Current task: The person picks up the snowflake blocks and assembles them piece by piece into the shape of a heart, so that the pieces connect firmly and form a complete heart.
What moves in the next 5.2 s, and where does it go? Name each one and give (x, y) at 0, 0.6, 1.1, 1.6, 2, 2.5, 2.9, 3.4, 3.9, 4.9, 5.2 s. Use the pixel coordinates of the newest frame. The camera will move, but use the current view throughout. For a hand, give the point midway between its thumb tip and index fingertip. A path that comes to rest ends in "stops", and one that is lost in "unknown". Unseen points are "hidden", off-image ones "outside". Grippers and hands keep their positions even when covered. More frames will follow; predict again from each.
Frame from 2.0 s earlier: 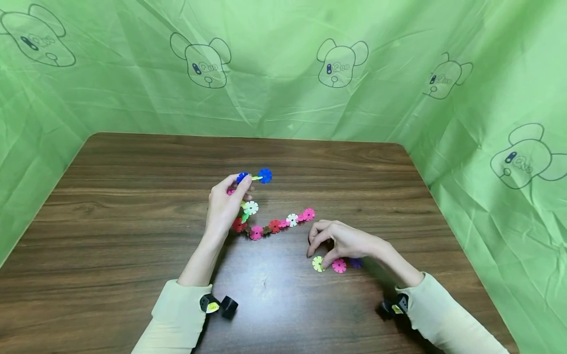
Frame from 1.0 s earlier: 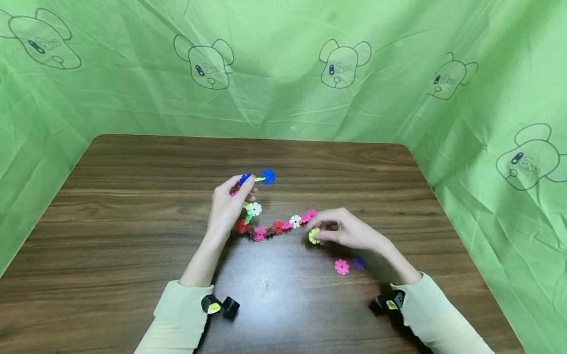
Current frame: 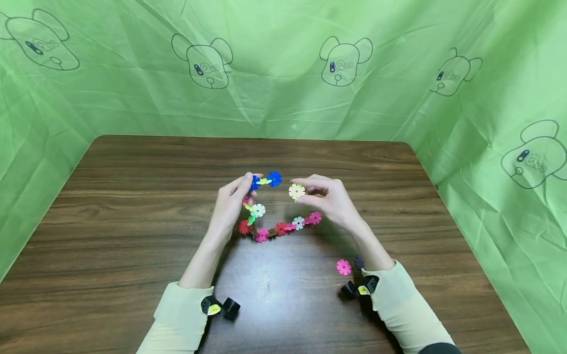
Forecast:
yellow snowflake block: (297, 192) (296, 186) (296, 187) (295, 185) (293, 185) (295, 184) (295, 186) (295, 187) (295, 187) (289, 182) (288, 181)
left hand: (255, 176) (266, 184) (270, 187) (270, 189) (270, 188) (272, 188) (272, 188) (271, 186) (272, 187) (267, 186) (266, 187)
right hand: (293, 191) (293, 185) (290, 186) (290, 184) (289, 185) (289, 184) (289, 185) (287, 186) (287, 185) (303, 183) (319, 200)

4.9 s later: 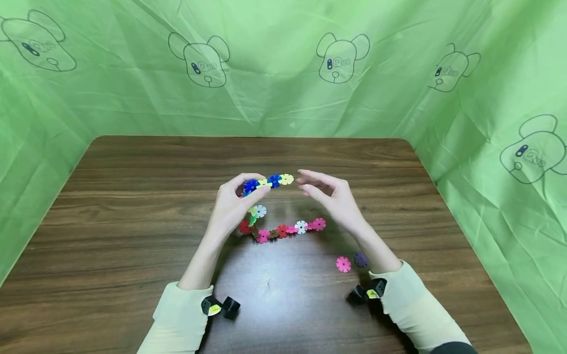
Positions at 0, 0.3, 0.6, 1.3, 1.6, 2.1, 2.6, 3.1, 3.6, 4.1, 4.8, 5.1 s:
pink snowflake block: (343, 265) (343, 265) (343, 265) (343, 265) (342, 263) (338, 246) (324, 199) (308, 181) (304, 181) stops
right hand: (301, 181) (316, 197) (328, 226) (338, 265) (340, 268) (337, 253) (320, 202) (306, 175) (302, 179) (302, 181) stops

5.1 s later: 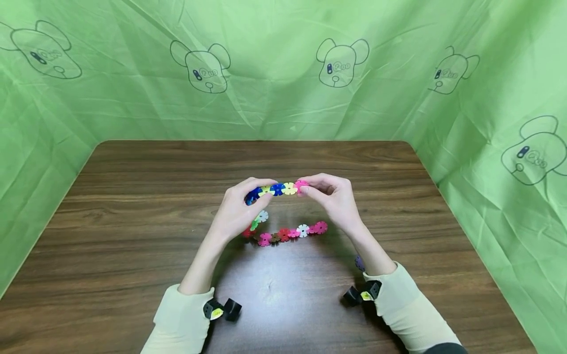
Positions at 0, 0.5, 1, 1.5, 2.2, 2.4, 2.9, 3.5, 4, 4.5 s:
yellow snowflake block: (290, 189) (293, 188) (291, 188) (281, 183) (277, 185) stops
pink snowflake block: (301, 186) (304, 185) (302, 184) (291, 180) (287, 181) stops
purple snowflake block: (360, 263) (360, 263) (360, 263) (360, 263) (360, 263) (360, 263) (360, 263) (361, 262) (361, 260) (349, 249)
left hand: (274, 189) (288, 191) (286, 190) (274, 185) (258, 174) (255, 175) (251, 176) (251, 176) (254, 177) (263, 184)
right hand: (299, 186) (301, 185) (299, 183) (318, 193) (351, 245) (355, 255) (358, 264) (358, 265) (361, 266) (348, 246)

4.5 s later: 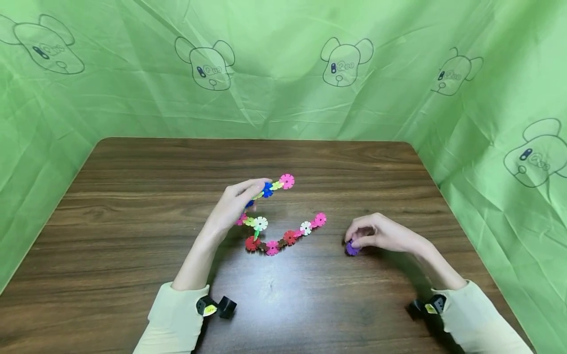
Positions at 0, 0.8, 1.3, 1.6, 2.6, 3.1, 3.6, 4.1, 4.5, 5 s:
purple snowflake block: (352, 249) (312, 182) (305, 179) (305, 181) (303, 187) (303, 187) (301, 186) (297, 183) stops
left hand: (265, 182) (261, 179) (270, 186) (274, 188) (278, 193) (278, 195) (276, 192) (271, 190) (269, 189) (268, 186)
right hand: (350, 246) (309, 179) (301, 179) (300, 181) (296, 187) (295, 188) (293, 184) (305, 205) (309, 228) (312, 234)

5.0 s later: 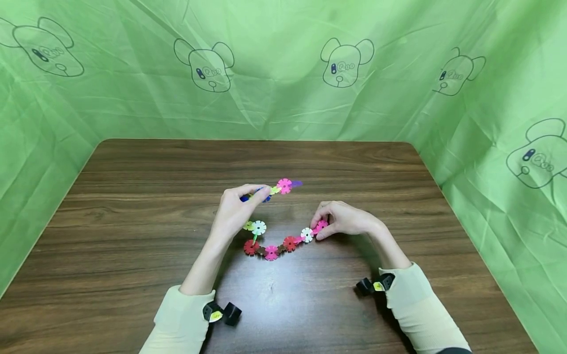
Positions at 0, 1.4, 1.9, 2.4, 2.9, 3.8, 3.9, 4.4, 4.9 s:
multicolored snowflake block chain: (259, 228) (274, 225) (280, 226) (283, 225) (284, 224) (287, 222) (286, 222) stops
pink snowflake block: (284, 186) (275, 179) stops
purple snowflake block: (296, 183) (285, 171) (283, 173) (281, 175) (281, 175) (279, 175) stops
left hand: (268, 189) (267, 189) (269, 187) (270, 183) (273, 182) (277, 175) (277, 174) (277, 171) (278, 170)
right hand: (313, 236) (303, 175) (297, 172) (293, 170) (292, 171) (289, 166) stops

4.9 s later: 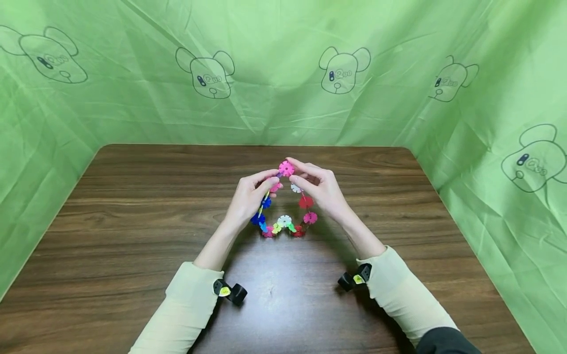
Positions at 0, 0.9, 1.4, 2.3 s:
multicolored snowflake block chain: (284, 221) (283, 213) (282, 185) (282, 168)
yellow snowflake block: (268, 194) (267, 186) (264, 178) (268, 192)
pink snowflake block: (275, 185) (272, 177) (267, 175) (273, 201)
purple snowflake block: (278, 175) (278, 169) (277, 171) (281, 206)
left hand: (278, 174) (267, 166) (257, 171) (260, 171)
right hand: (288, 168) (296, 189) (295, 182) (305, 178)

